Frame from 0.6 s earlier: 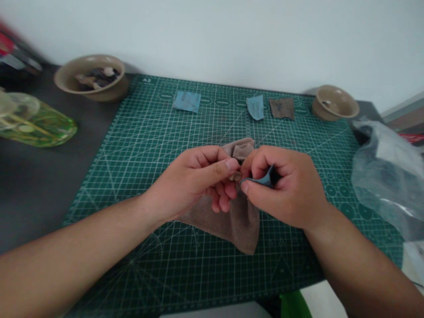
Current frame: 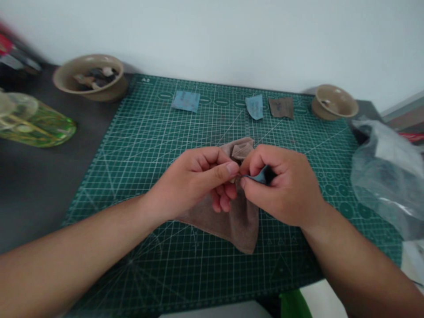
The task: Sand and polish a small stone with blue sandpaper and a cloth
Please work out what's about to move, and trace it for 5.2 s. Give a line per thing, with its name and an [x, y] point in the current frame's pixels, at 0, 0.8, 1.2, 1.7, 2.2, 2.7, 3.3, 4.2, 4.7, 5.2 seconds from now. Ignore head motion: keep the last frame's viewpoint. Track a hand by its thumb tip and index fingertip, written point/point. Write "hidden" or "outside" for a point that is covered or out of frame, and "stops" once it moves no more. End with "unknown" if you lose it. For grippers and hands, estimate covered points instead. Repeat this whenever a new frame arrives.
small tan stone: [236, 179] [234, 176] [233, 176] [236, 169] [232, 169] [236, 168] [235, 180] [235, 174] stops
folded blue sandpaper: [260, 177] [262, 175] [264, 178] [265, 172] [261, 175] [263, 170] [260, 177] [268, 173] stops
left hand: [248, 169]/[234, 181] [246, 164]/[232, 179] [243, 162]/[233, 177] [239, 170]/[245, 168] [235, 161]/[235, 165] [236, 175]/[246, 164] [236, 187]/[248, 180] [236, 182]/[248, 174] [224, 176]/[243, 168] [233, 179]/[242, 170]
right hand: [246, 181]/[259, 186] [246, 181]/[258, 185] [245, 182]/[260, 186] [248, 175]/[263, 180] [244, 177]/[257, 181] [245, 172]/[256, 178] [245, 179]/[257, 186] [252, 174]/[266, 181] [244, 174]/[262, 180] [242, 177]/[260, 181]

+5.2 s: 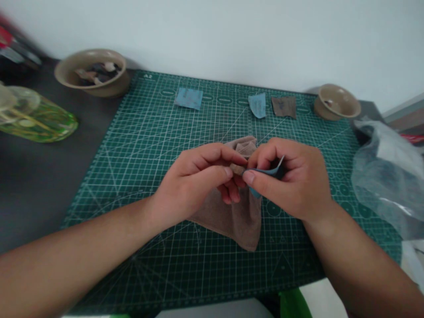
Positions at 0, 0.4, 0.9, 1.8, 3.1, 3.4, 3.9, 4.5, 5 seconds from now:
small tan stone: [237, 170] [237, 172] [237, 182] [238, 201] [238, 204] [237, 194] stops
folded blue sandpaper: [269, 171] [268, 171] [262, 178] [268, 189] [265, 190] [263, 186] stops
left hand: [237, 176]/[246, 168] [239, 181]/[250, 176] [239, 185]/[244, 187] [244, 203]/[244, 206] [240, 203]/[244, 207] [238, 194]/[240, 199] [237, 194]/[242, 196] [239, 198]/[239, 205] [240, 197]/[241, 201]
right hand: [245, 175]/[264, 179] [244, 175]/[262, 180] [242, 182]/[253, 186] [242, 200]/[260, 201] [240, 205]/[256, 200] [239, 194]/[252, 194] [239, 195]/[251, 196] [240, 196]/[251, 198] [240, 196]/[254, 197]

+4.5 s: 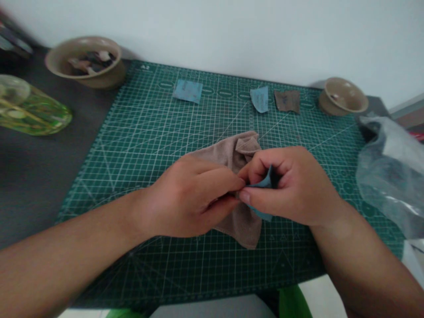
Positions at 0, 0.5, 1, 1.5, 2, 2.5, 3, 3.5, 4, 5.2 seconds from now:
folded blue sandpaper: [264, 183] [267, 183] [264, 184] [267, 184] [270, 184] [281, 179] [279, 181] [269, 185] [267, 190] [279, 189]
left hand: [239, 194]/[239, 202] [241, 194]/[241, 198] [240, 198]/[236, 207] [242, 200]/[238, 206] [245, 202]/[242, 204] [249, 200]/[241, 194] [246, 200]/[246, 195] unknown
right hand: [240, 192]/[252, 195] [240, 192]/[256, 194] [241, 195]/[257, 197] [244, 193]/[259, 195] [245, 194]/[264, 195] [250, 193]/[275, 190] [247, 199]/[274, 192] [234, 202]/[259, 195] [236, 202]/[260, 197] [246, 203]/[277, 200]

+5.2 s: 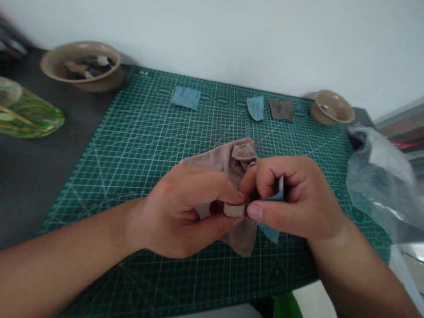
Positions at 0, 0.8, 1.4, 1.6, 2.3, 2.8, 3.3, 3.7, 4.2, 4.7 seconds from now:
small tan stone: [234, 209] [233, 211] [232, 206] [233, 210] [234, 208] [235, 209] [231, 212] [232, 218] [236, 216] [237, 220]
folded blue sandpaper: [274, 197] [261, 226] [257, 196] [262, 199] [269, 230] [263, 229] [251, 227] [250, 235] [278, 237] [275, 241]
left hand: [242, 214]/[239, 213] [241, 218]/[237, 220] [239, 211]/[234, 217] [240, 216]/[235, 219] [243, 217]/[234, 217] [243, 216]/[235, 215] [234, 212]/[228, 221] [240, 219]/[232, 226] [250, 227]/[239, 220] [245, 229]/[239, 226]
right hand: [242, 211]/[272, 208] [243, 218]/[268, 208] [233, 209]/[256, 204] [238, 211]/[264, 206] [242, 211]/[268, 205] [245, 213]/[273, 206] [231, 216]/[257, 208] [234, 223]/[263, 214] [248, 213]/[282, 203] [249, 224]/[282, 211]

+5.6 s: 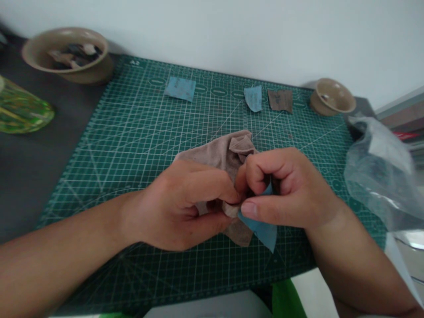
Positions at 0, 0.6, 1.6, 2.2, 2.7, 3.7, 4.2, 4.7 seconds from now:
small tan stone: [231, 209] [231, 210] [228, 194] [229, 194] [228, 199] [232, 202] [232, 198] [232, 193]
folded blue sandpaper: [263, 230] [261, 229] [247, 213] [251, 215] [249, 218] [266, 223] [265, 222] [267, 219]
left hand: [233, 209]/[233, 212] [233, 214]/[232, 219] [231, 198]/[229, 203] [231, 198]/[227, 204] [230, 199]/[231, 210] [243, 211]/[234, 210] [238, 206]/[233, 205] [243, 204]/[234, 198]
right hand: [240, 215]/[269, 203] [240, 216]/[268, 204] [233, 200]/[259, 191] [233, 198]/[257, 191] [233, 198]/[256, 195] [242, 202]/[271, 196] [240, 202]/[266, 193] [242, 199]/[267, 189]

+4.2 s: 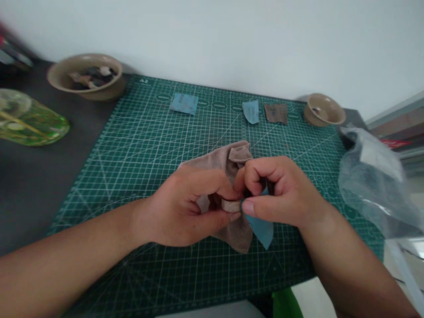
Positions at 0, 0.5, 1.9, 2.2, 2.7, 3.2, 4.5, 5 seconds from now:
small tan stone: [231, 205] [231, 200] [220, 141] [226, 130] [227, 130] [223, 132] [227, 134] [227, 134]
folded blue sandpaper: [262, 228] [263, 224] [234, 141] [239, 139] [242, 140] [234, 143] [239, 145] [238, 146]
left hand: [237, 213]/[232, 212] [241, 210]/[233, 205] [220, 143]/[212, 142] [228, 125]/[218, 123] [226, 133]/[219, 130] [222, 141]/[229, 136] [228, 141]/[230, 137] [229, 142]/[235, 137]
right hand: [238, 209]/[262, 200] [241, 206]/[263, 196] [224, 132]/[231, 123] [231, 127]/[238, 121] [231, 125]/[240, 123] [226, 126]/[238, 128] [224, 131]/[242, 131] [224, 133]/[241, 130]

